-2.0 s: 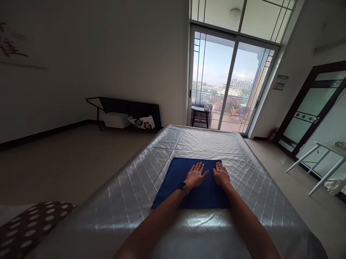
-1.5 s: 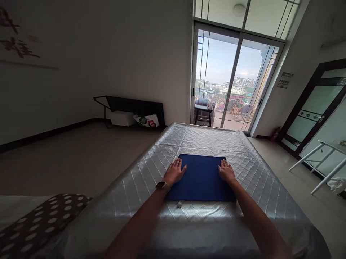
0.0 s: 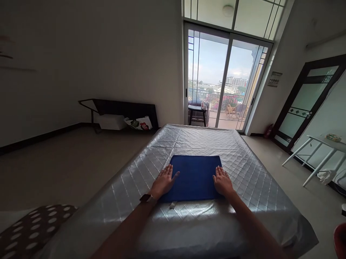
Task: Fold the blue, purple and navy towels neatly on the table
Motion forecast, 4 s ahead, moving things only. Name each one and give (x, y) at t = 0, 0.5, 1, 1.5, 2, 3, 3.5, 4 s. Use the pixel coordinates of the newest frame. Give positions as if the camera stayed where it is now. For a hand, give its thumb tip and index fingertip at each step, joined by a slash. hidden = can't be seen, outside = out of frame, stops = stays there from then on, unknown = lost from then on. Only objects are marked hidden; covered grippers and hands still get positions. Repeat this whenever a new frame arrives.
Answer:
blue towel: (195, 177) (195, 177) (195, 177) (194, 177) (194, 178) (195, 172) (198, 187) (210, 198)
left hand: (178, 172)/(172, 166) (207, 176)/(204, 167) (173, 183)/(175, 176) (164, 201)/(166, 200) (164, 200)/(165, 200) (157, 194)/(164, 190) unknown
right hand: (213, 174)/(216, 167) (213, 181)/(216, 172) (212, 181)/(215, 172) (229, 198)/(223, 198) (228, 194)/(224, 197) (230, 180)/(226, 179) (249, 180)/(243, 175) (273, 177)/(271, 172)

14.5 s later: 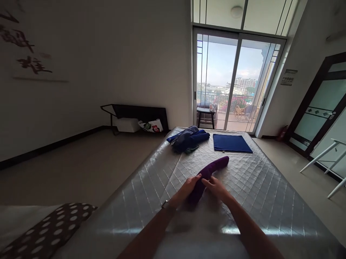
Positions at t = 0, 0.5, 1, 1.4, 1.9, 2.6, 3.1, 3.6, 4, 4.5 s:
left hand: (203, 173)/(204, 180) (207, 184)/(205, 170) (206, 189)/(209, 176) (202, 178)/(208, 177) (204, 180)/(200, 183) (203, 175)/(200, 182) (207, 182)/(202, 185) (207, 182)/(202, 185) (205, 180)/(202, 184) (206, 183)/(203, 186)
right hand: (200, 177)/(202, 180) (203, 180)/(205, 181) (205, 177)/(208, 181) (206, 175)/(209, 180) (204, 178)/(209, 179) (205, 176)/(208, 178) (205, 179)/(209, 179) (205, 179)/(208, 178) (205, 179)/(208, 178) (204, 180)/(206, 185)

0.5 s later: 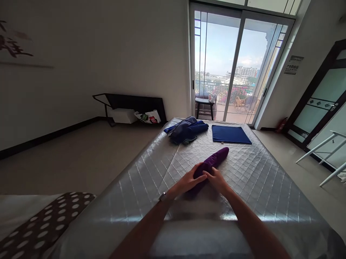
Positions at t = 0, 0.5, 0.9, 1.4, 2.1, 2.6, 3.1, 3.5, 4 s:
left hand: (205, 175)/(204, 161) (205, 180)/(208, 167) (201, 169)/(206, 168) (202, 172)/(199, 174) (201, 167)/(198, 173) (206, 173)/(201, 175) (205, 173)/(201, 176) (204, 171)/(201, 175) (205, 174)/(202, 177)

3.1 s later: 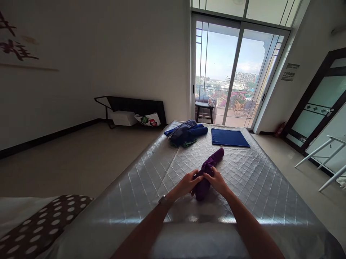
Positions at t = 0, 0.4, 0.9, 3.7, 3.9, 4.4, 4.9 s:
purple towel: (207, 173) (207, 174) (207, 174) (206, 178) (206, 181) (202, 183) (202, 185)
right hand: (202, 173)/(205, 172) (203, 173)/(205, 172) (202, 174)/(204, 178) (273, 195)/(275, 195) (276, 198)/(278, 197) (243, 159)/(241, 157) (243, 161)/(243, 157)

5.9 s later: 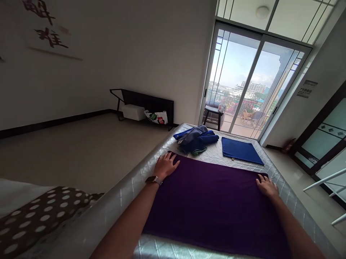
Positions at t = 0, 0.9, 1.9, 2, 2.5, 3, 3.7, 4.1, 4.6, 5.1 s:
left hand: (179, 160)/(176, 155) (182, 163)/(178, 155) (179, 160)/(176, 153) (179, 159)/(176, 153) (179, 159)/(176, 153) (179, 159)/(175, 152) (175, 181)/(174, 169) (173, 180)/(171, 169) (182, 160)/(178, 153) (179, 158)/(175, 152)
right hand: (256, 177)/(257, 173) (253, 175)/(254, 170) (256, 175)/(257, 169) (256, 175)/(258, 169) (216, 171)/(217, 164) (257, 178)/(257, 172) unknown

